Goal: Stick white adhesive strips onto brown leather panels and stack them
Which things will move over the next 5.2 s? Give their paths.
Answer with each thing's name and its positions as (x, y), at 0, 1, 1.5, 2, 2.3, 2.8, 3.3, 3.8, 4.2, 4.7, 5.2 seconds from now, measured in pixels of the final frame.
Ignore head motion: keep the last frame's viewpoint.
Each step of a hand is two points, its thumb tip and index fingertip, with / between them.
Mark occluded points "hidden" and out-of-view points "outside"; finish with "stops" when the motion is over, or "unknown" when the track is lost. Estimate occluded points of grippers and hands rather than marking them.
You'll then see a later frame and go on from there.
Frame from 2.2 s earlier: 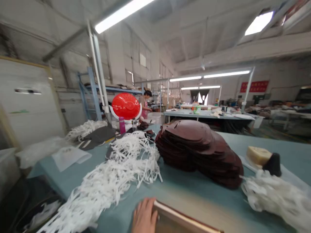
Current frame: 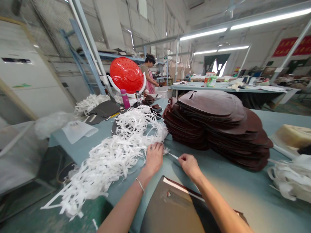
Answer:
white adhesive strip: (173, 155) (197, 204) outside outside outside outside outside (213, 226) (211, 224) (215, 224) (223, 228)

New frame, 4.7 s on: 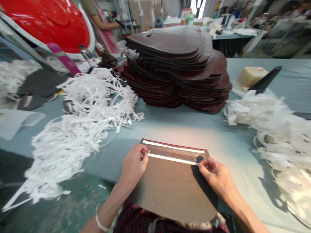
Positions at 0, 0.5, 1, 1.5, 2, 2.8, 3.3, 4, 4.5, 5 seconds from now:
brown leather panel with slot and white tape: (173, 180) (173, 180) (173, 180) (173, 180) (168, 181) (158, 173) (152, 170) (150, 173) (155, 176) (161, 176)
white adhesive strip: (172, 159) (170, 160) (170, 160) (168, 160) (162, 153) stops
left hand: (145, 155)/(146, 154) (155, 172)/(160, 158) (168, 173)/(169, 158) (189, 182)/(188, 161) (141, 153)/(137, 144) (141, 147)/(137, 144) (137, 149)/(139, 140) (140, 151)/(145, 146) (140, 152)/(146, 146) (142, 152)/(148, 147)
right hand: (199, 165)/(201, 170) (203, 167)/(204, 170) (203, 166)/(203, 170) (203, 166)/(204, 168) (179, 160)/(177, 162) (175, 154)/(178, 158) (145, 144)/(142, 143) (160, 152)/(155, 150) (176, 166)/(169, 161) (196, 171)/(190, 168)

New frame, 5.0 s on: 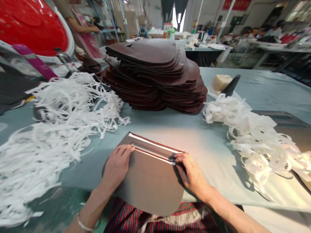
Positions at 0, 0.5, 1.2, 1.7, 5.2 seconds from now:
brown leather panel with slot and white tape: (148, 175) (141, 169) (136, 173) (144, 178) (155, 149)
left hand: (129, 155)/(135, 149) (167, 169)/(170, 162) (162, 170)/(165, 159) (137, 158)/(138, 148) (136, 171)/(139, 179)
right hand: (180, 166)/(175, 164) (180, 165)/(174, 163) (179, 168)/(171, 168) (179, 168)/(170, 170) unknown

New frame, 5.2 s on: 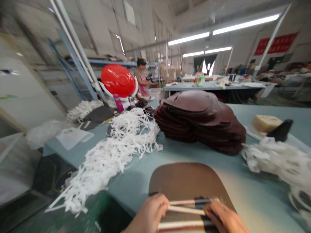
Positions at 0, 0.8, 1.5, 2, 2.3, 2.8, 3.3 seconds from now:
white adhesive strip: (187, 210) (186, 197) (188, 207) (189, 207) (185, 207) (184, 207) (176, 193)
left hand: (167, 203)/(168, 213) (162, 185)/(159, 191) (157, 193)/(157, 199) (157, 193)/(157, 195) (160, 201)/(163, 196) (168, 216)/(174, 199) (163, 201)/(169, 186)

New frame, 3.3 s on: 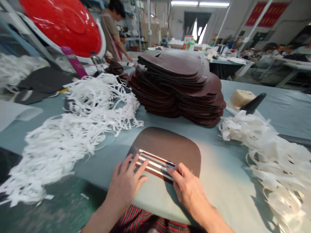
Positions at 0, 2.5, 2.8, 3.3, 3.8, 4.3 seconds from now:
left hand: (143, 175)/(149, 161) (135, 166)/(140, 157) (138, 165)/(141, 157) (140, 165)/(141, 157) (143, 165)/(144, 158) (175, 184)/(182, 178)
right hand: (179, 177)/(171, 173) (148, 161)/(143, 160) (149, 168)/(147, 167) (183, 187)/(176, 180) (188, 183)/(183, 178) (189, 186)/(181, 182)

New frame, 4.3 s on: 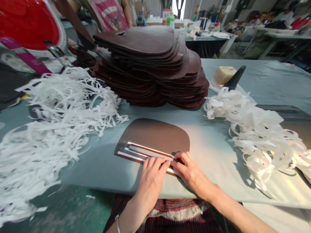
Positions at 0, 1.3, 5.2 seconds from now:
brown leather panel with slot: (296, 126) (296, 126) outside
left hand: (166, 169)/(172, 162) (126, 160)/(132, 151) unknown
right hand: (178, 169)/(171, 166) (185, 171)/(182, 175) outside

